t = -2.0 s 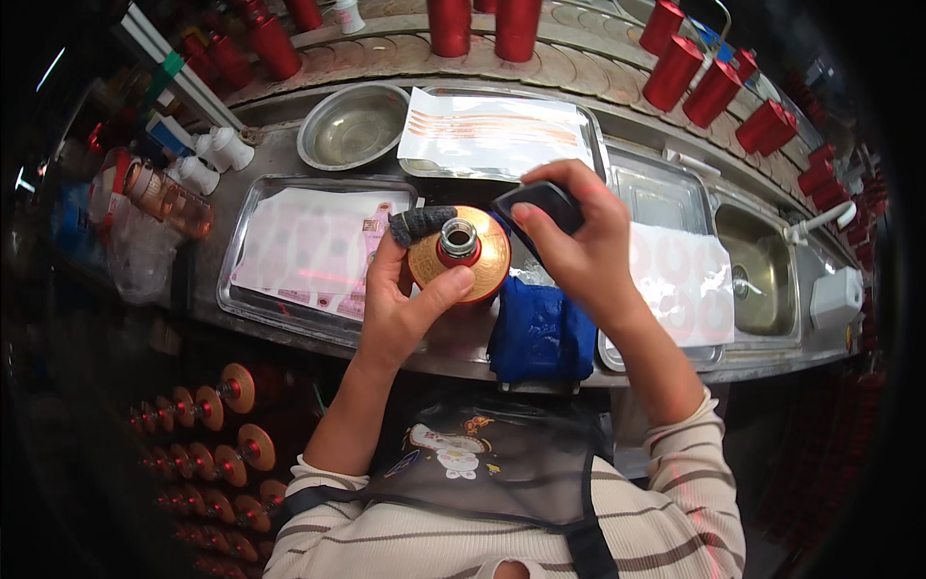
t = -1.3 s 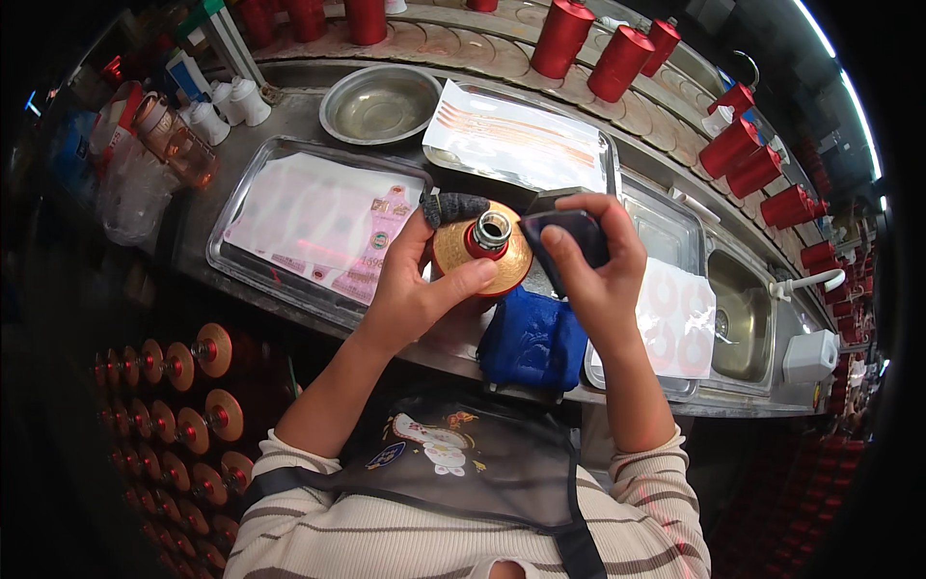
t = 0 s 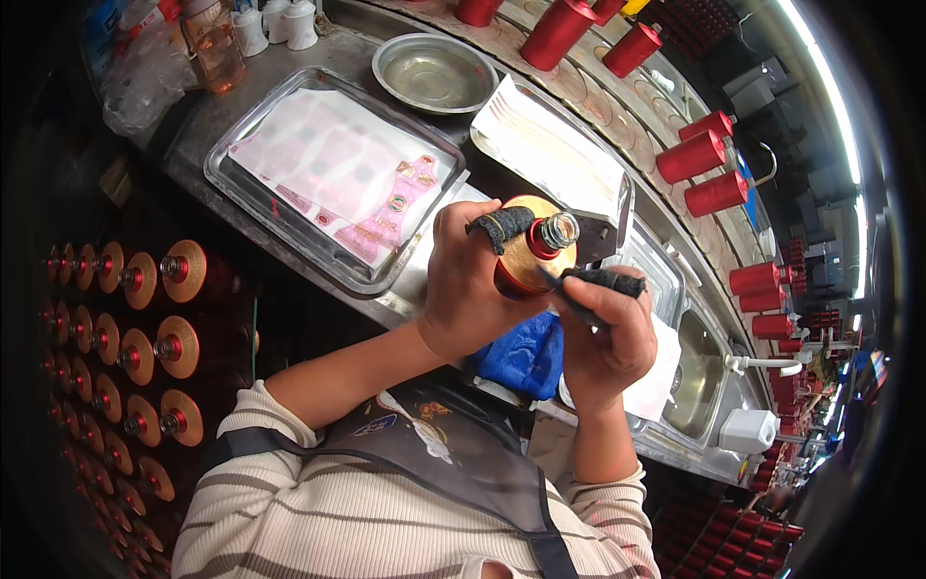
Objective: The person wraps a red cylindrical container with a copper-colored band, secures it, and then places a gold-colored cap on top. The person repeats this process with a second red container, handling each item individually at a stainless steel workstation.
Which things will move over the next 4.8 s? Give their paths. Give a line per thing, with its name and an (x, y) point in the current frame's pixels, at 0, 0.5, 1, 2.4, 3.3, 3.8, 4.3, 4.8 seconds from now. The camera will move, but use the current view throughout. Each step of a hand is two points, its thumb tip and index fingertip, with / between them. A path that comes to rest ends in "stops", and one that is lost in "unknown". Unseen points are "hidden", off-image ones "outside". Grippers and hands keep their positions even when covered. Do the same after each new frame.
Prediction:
red bottle with gold shoulder: (531, 252) (528, 256) (525, 262) (533, 261) (503, 269) (522, 264) (510, 271) (519, 264)
dark blue scraper: (574, 294) (567, 297) (565, 311) (563, 324) (595, 238) (584, 312) (541, 191) (602, 238)
left hand: (548, 288)/(516, 211) (524, 313)/(512, 212) (534, 322)/(504, 213) (533, 299)/(517, 227) (488, 326)/(516, 231) (521, 328)/(519, 227) (501, 325)/(501, 210) (512, 314)/(522, 223)
right hand: (542, 304)/(551, 284) (550, 300)/(566, 286) (540, 309)/(561, 298) (525, 322)/(537, 312) (582, 228)/(593, 218) (580, 289)/(595, 278) (523, 193)/(535, 178) (591, 222)/(603, 217)

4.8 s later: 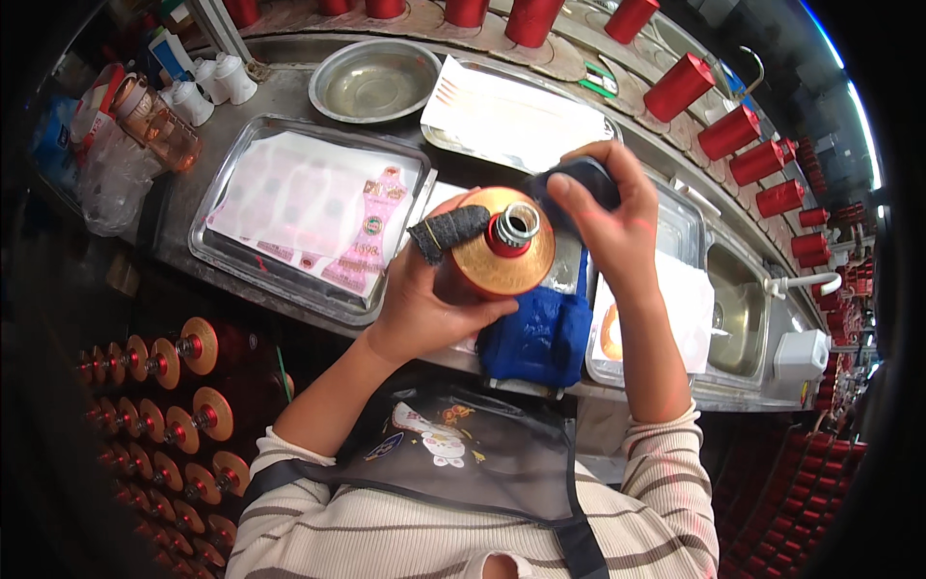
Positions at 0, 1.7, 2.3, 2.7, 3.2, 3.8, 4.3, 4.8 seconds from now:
red bottle with gold shoulder: (495, 249) (550, 300) (559, 293) (563, 297) (562, 298) (562, 298) (557, 293) (549, 289)
dark blue scraper: (574, 193) (574, 367) (591, 380) (593, 369) (594, 366) (592, 367) (586, 373) (579, 368)
pink label decal with gold lettering: (372, 227) (372, 227) (372, 227) (353, 221) (323, 192) (314, 174) (311, 166) (550, 342)
left hand: (508, 303)/(480, 206) (596, 274)/(533, 234) (482, 205)/(441, 193) (340, 180)/(296, 151) (299, 165)/(266, 132) (294, 142)/(280, 128) (286, 135)/(278, 128) (519, 316)/(554, 235)
right hand: (557, 179)/(569, 170) (539, 384)/(585, 308) (565, 388)/(594, 306) (563, 381)/(579, 313) (565, 378)/(572, 319) (561, 378)/(572, 321) (555, 381)/(597, 304) (558, 375)/(588, 301)

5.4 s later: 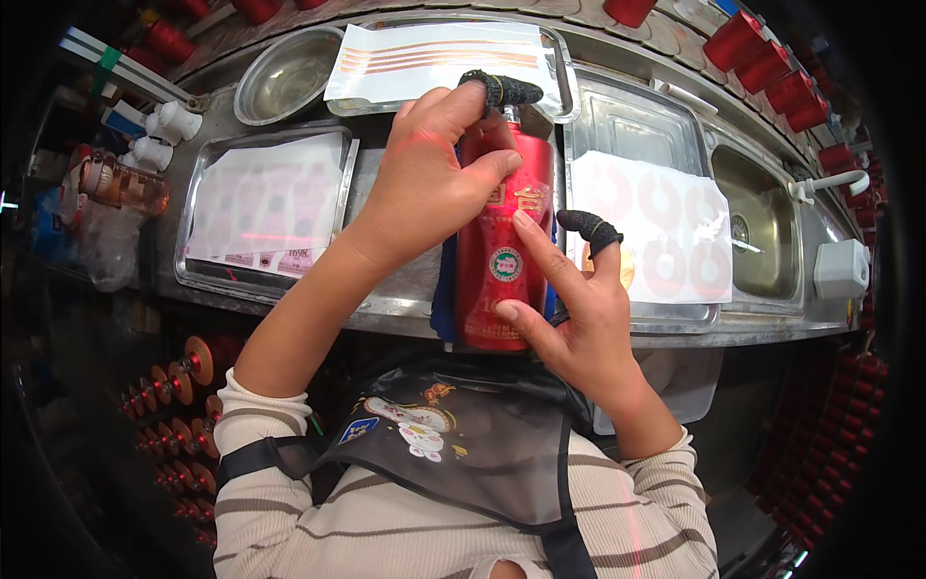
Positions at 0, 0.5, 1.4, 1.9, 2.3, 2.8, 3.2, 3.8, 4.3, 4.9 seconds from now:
dark blue scraper: (558, 311) hidden hidden hidden (564, 331) (561, 343) (575, 340) (574, 343) (579, 337) hidden
left hand: (493, 153)/(502, 117) (509, 314)/(496, 200) (508, 311)/(492, 194) (507, 308)/(485, 189) (489, 295)/(459, 185) (505, 309)/(483, 197) (492, 304)/(475, 189) (498, 320)/(481, 188) stops
right hand: (509, 311)/(525, 226) (517, 293)/(529, 199) (513, 279)/(526, 183) (510, 277)/(523, 182) (523, 274)/(545, 172) (520, 286)/(533, 183) (528, 296)/(539, 194) (519, 316)/(534, 196) (524, 331)/(539, 197) (527, 337)/(543, 194)

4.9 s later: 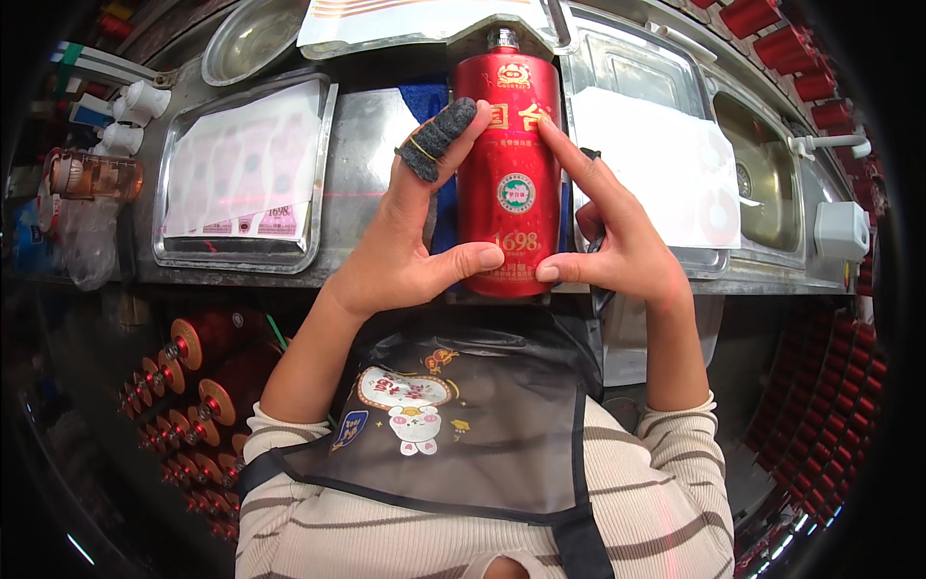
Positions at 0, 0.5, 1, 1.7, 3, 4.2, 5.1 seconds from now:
dark blue scraper: hidden hidden (586, 260) (591, 264) (558, 84) (588, 277) (508, 334)
pink label decal with gold lettering: (515, 178) (515, 177) (514, 181) (517, 184) (528, 188) (506, 171) (540, 175)
left hand: (504, 268)/(479, 112) (500, 275)/(473, 111) (510, 271)/(481, 122) (511, 274)/(477, 120) (523, 278)/(460, 125) (519, 268)/(445, 163) (523, 271)/(481, 169)
right hand: (538, 283)/(546, 125) (537, 277)/(556, 116) (518, 230)/(534, 96) (533, 215)/(555, 96) (546, 68)/(546, 34) (581, 255)/(600, 241) (518, 320)/(520, 325)

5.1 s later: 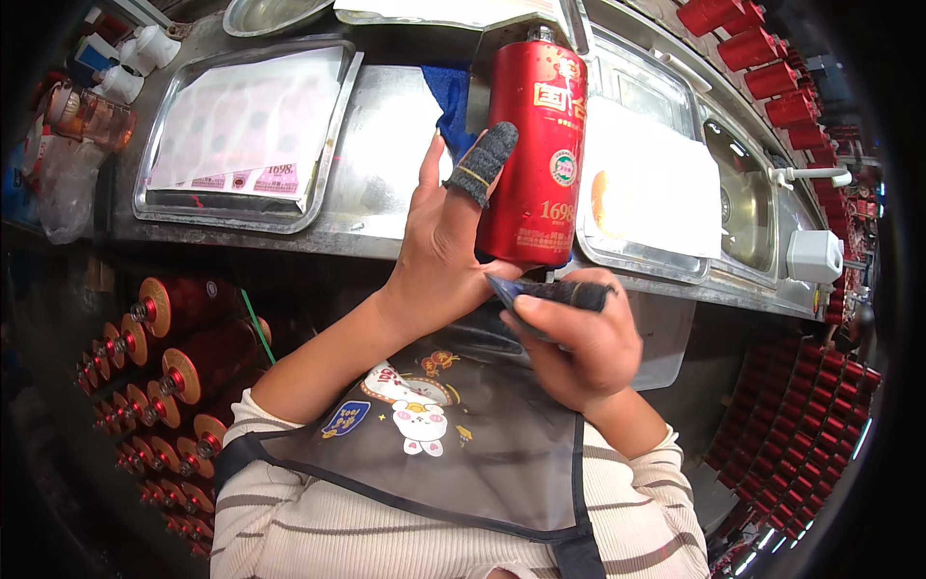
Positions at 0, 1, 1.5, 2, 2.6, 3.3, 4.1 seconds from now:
dark blue scraper: (521, 304) (603, 288) (579, 268) (593, 149) (625, 150) (545, 255) (532, 310)
pink label decal with gold lettering: (561, 155) (537, 150) (538, 151) (544, 148) (542, 152) (547, 152) (555, 154)
left hand: (530, 249)/(513, 138) (518, 293)/(533, 241) (501, 291)/(497, 244) (523, 187)/(505, 165) (542, 121)/(511, 110) (505, 276)/(486, 205) (510, 253)/(498, 184)
right hand: (527, 295)/(539, 290) (582, 290)/(603, 273) (582, 243)/(602, 238) (594, 120)/(613, 120) (625, 121)/(637, 125) (543, 259)/(537, 249) (537, 304)/(547, 295)

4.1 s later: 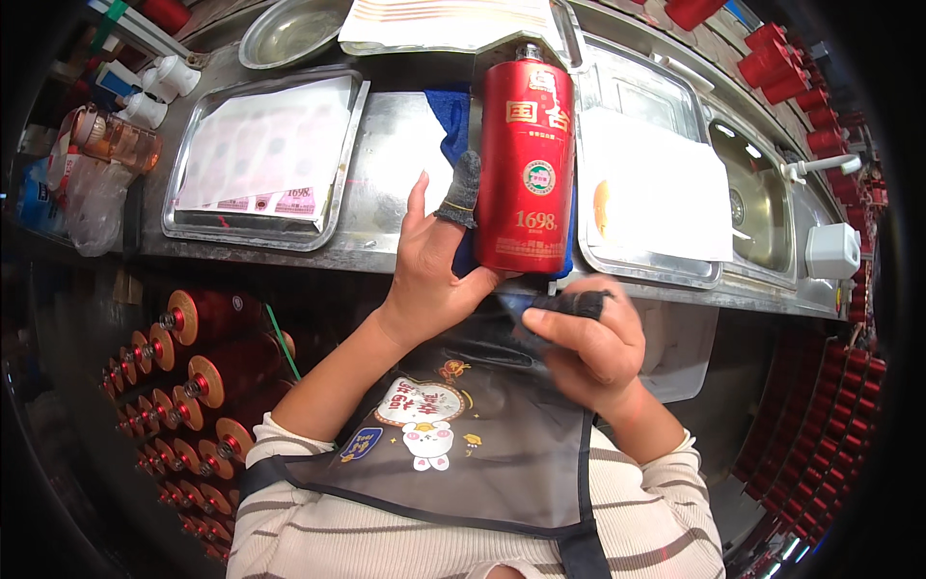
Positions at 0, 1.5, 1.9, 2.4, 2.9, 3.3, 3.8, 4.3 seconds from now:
dark blue scraper: (530, 317) (623, 252) (644, 253) (640, 247) (643, 245) (655, 261) (694, 347) (708, 390)
white decal backing sheet: (266, 143) (266, 143) (266, 143) (252, 147) (253, 93) (178, 56) (550, 21) (727, 339)
left hand: (512, 264)/(495, 198) (307, 181)/(299, 162) (321, 197)/(313, 175) (327, 179)/(321, 177) (207, 75)/(196, 79) (117, 9)/(107, 17) (576, 26)/outside (387, 97)/(379, 47)
right hand: (537, 311)/(541, 301) (629, 231)/(641, 229) (651, 234)/(664, 227) (644, 231)/(659, 226) (652, 229)/(662, 213) (662, 216)/(657, 242) (429, 131)/(504, 28) (740, 363)/(734, 361)

